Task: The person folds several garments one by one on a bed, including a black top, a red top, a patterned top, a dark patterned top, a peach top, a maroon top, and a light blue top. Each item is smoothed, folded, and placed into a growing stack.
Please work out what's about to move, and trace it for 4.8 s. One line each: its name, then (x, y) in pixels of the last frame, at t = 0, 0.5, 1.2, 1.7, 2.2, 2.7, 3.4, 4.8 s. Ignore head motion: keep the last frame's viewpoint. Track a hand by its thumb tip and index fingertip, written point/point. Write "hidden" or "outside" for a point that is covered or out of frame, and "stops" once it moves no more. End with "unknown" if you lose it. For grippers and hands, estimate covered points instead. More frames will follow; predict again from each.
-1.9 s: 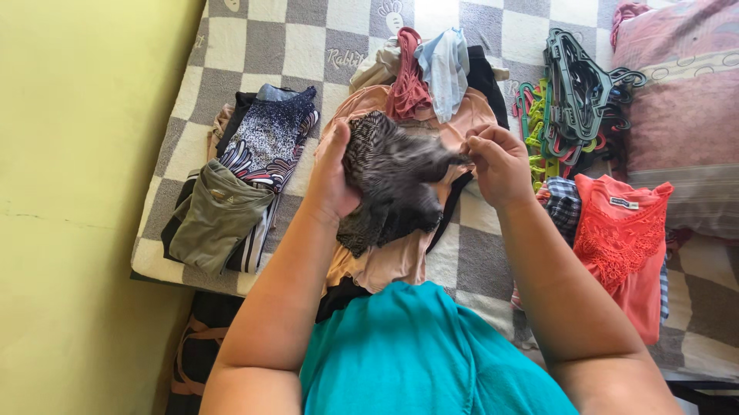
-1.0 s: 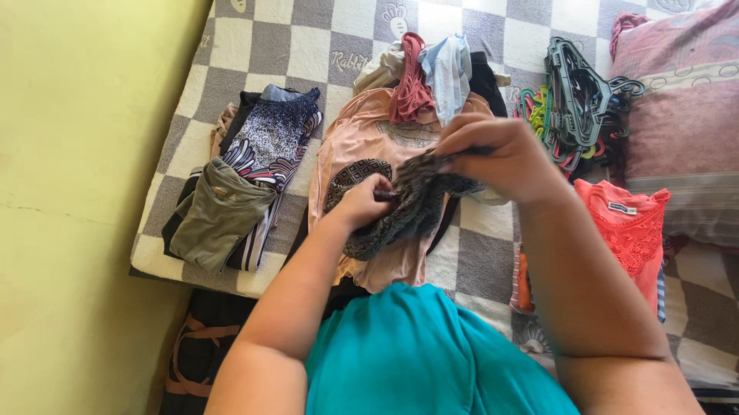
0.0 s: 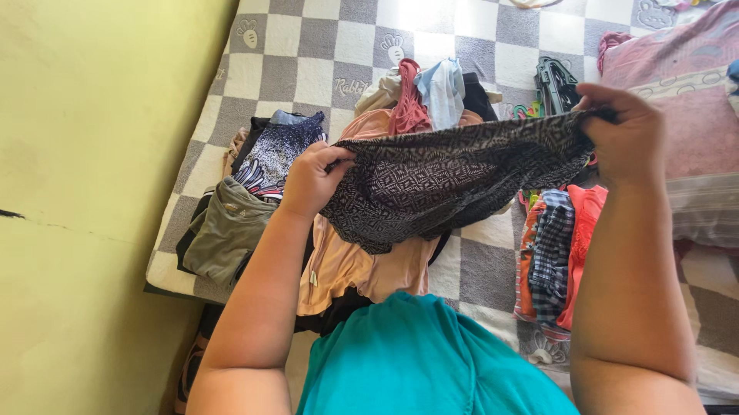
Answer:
black and white diamond-patterned top: (436, 179) (411, 166) (414, 141) (434, 109) (436, 108) (439, 129) (465, 115) (413, 165)
left hand: (351, 165)/(350, 152) (310, 96)/(306, 95) (286, 58)/(284, 43) (259, 7)/outside (259, 37)/outside outside (284, 33)/(273, 16) (320, 219)/(342, 218)
right hand: (581, 116)/(582, 93) (557, 106)/(552, 89) (603, 59)/(587, 35) (662, 4)/outside outside (707, 4)/outside outside outside

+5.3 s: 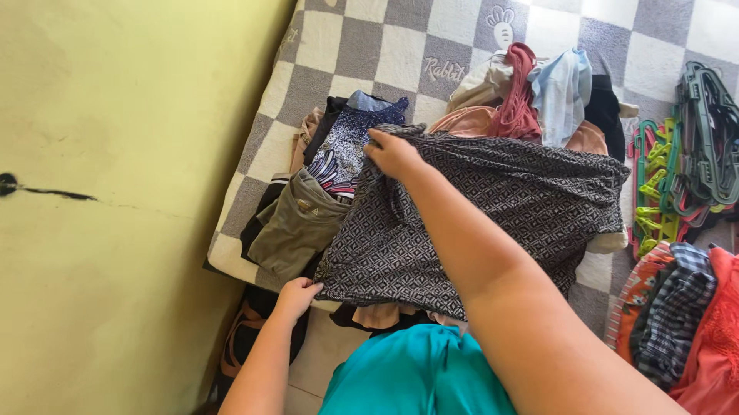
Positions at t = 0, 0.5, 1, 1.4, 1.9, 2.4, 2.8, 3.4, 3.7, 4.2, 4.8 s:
black and white diamond-patterned top: (473, 213) (449, 238) (448, 242) (450, 238) (437, 239) (473, 177) (524, 90) (456, 226) (459, 233) (447, 245) (460, 254)
left hand: (320, 286)/(317, 292) (332, 246)/(320, 245) (353, 207)/(354, 186) (336, 186)/(333, 182) (314, 193)/(316, 176) (284, 94)/(304, 98) (283, 70)/(286, 60) (290, 261)/(303, 259) (297, 258)/(304, 264) (299, 272)/(304, 272) (364, 182)/(357, 175)
right hand: (365, 152)/(369, 131) (472, 207)/(468, 201) (563, 236)/(594, 240) (587, 242)/(594, 241) (558, 241)/(566, 245) (661, 156)/(677, 153) outside (561, 321)/(559, 304) (562, 313)/(562, 311) (540, 341)/(548, 340) (581, 253)/(581, 239)

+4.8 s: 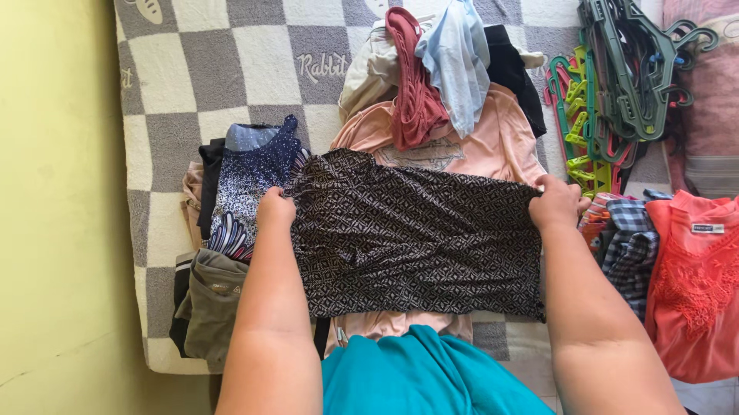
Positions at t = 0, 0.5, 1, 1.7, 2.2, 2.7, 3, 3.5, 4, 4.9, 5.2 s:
black and white diamond-patterned top: (416, 240) (401, 259) (394, 282) (326, 313) (313, 305) (391, 400) (582, 397) outside outside outside outside
peach T-shirt with chest print: (445, 156) (445, 156) (445, 156) (445, 156) (445, 156) (445, 156) (445, 156) (445, 156) (445, 156) (435, 198) (448, 206)
left hand: (289, 198)/(280, 191) (256, 247)/(261, 244) (278, 298)/(276, 289) (305, 284)/(306, 268) (289, 282)/(288, 272) (365, 274)/(381, 270) (488, 258)/(508, 245) outside (606, 242)/(602, 226) (418, 287)/(423, 274) (418, 325)/(436, 309)
right hand: (539, 200)/(537, 184) (553, 252)/(544, 244) (513, 283)/(528, 278) (392, 308)/(385, 293) (383, 278)/(385, 265) (410, 408)/(398, 393) (541, 392)/(522, 382) outside outside (451, 373)/(466, 336) (450, 349)/(447, 328)

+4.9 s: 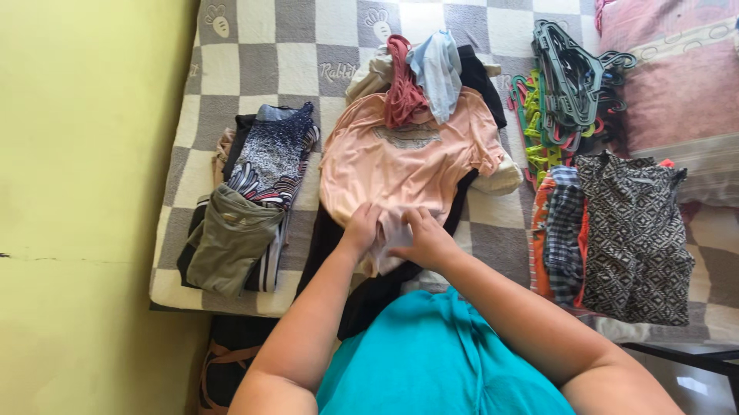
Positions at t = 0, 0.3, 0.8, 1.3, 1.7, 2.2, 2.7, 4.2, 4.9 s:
peach T-shirt with chest print: (402, 175) (405, 171) (410, 174) (401, 175) (393, 173) (431, 219) (454, 171) (412, 189) (429, 133)
left hand: (378, 209)/(383, 205) (365, 184)/(379, 178) (353, 171)/(363, 173) (387, 174)/(391, 169) (468, 236)/(481, 228) (360, 174)/(359, 143) (432, 164)/(459, 150) (400, 139)/(417, 140) (192, 94)/(197, 102)
right hand: (395, 253)/(405, 220) (389, 212)/(387, 198) (442, 183)/(433, 184) (430, 154)/(447, 143) (373, 181)/(365, 177) (424, 167)/(414, 165) (453, 139)/(435, 139) (422, 179)/(407, 143) (653, 97)/(627, 91)

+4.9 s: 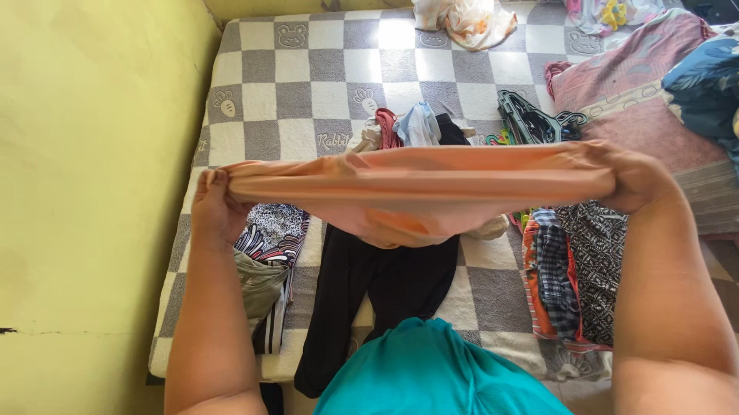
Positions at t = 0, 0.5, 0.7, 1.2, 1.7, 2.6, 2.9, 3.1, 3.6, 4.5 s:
peach T-shirt with chest print: (416, 193) (429, 207) (416, 227) (388, 234) (418, 229) (371, 204) (383, 216) (408, 237) (334, 210) (258, 200)
left hand: (218, 172)/(221, 178) (218, 193)/(229, 202) (271, 194)/(311, 194) (328, 194)/(335, 203) (353, 217)/(364, 204) (323, 140)/(314, 142) (303, 149)/(290, 158) (405, 214)/(405, 194) (320, 184)/(335, 161) (215, 172)/(227, 148)
right hand: (589, 151)/(569, 148) (638, 127)/(648, 123) (569, 131)/(577, 124) (412, 217)/(409, 214) (446, 167)/(437, 169) (422, 214)/(415, 195) (462, 169)/(467, 160) (414, 183)/(419, 161) (438, 262)/(432, 254) (420, 287)/(423, 295)

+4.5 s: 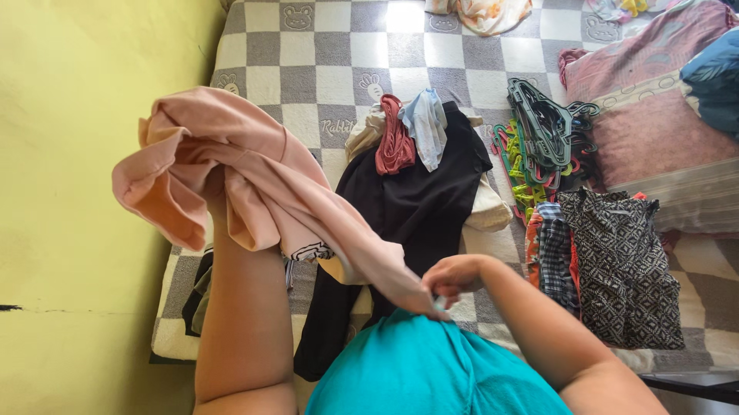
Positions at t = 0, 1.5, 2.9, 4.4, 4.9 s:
peach T-shirt with chest print: (266, 184) (407, 220) (397, 208) (345, 124) (353, 229)
left hand: (223, 153)/(236, 128) (174, 184)/(176, 190) (184, 213)/(185, 210) (135, 118)/(135, 105) (214, 288)/(212, 279)
right hand: (425, 279)/(427, 287) (633, 135)/(637, 132) (531, 168)/(534, 166) (569, 84)/(555, 86) (491, 243)/(491, 244)

